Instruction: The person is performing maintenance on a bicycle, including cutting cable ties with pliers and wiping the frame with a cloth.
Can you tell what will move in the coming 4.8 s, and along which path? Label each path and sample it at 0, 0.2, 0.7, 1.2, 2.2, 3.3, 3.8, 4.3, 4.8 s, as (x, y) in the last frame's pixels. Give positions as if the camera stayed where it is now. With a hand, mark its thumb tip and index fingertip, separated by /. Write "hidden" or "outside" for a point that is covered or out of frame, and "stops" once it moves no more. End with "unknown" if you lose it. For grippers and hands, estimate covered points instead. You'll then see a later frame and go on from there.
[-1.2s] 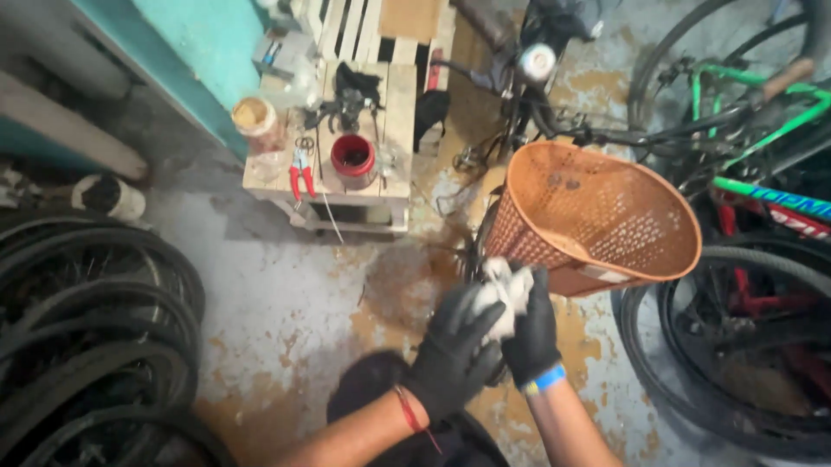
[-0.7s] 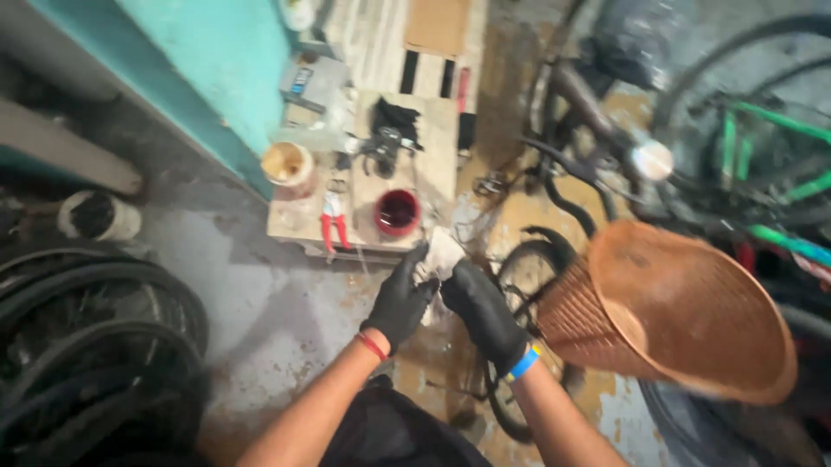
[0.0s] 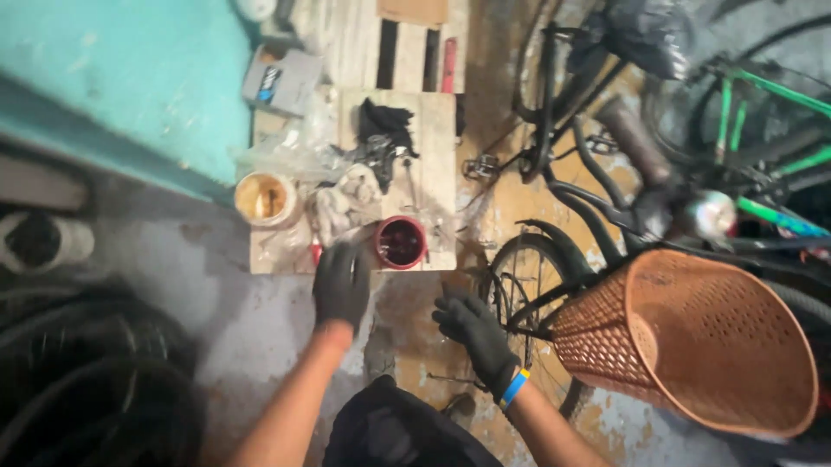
black bicycle with orange basket: (623, 246) (623, 246) (623, 246) (623, 246) (623, 246) (686, 234) (683, 229) (741, 241) outside
left hand: (360, 257)/(356, 246) (401, 370)/(400, 379) (529, 461)/(525, 450) outside outside/(730, 460) (757, 354)/(742, 367) (716, 364)/(691, 360) (760, 354)/(755, 365) outside
right hand: (451, 302)/(442, 289) (469, 347)/(458, 336) outside outside outside (726, 248)/(707, 232) (688, 230)/(674, 221) (735, 232)/(704, 221) outside/(827, 143)

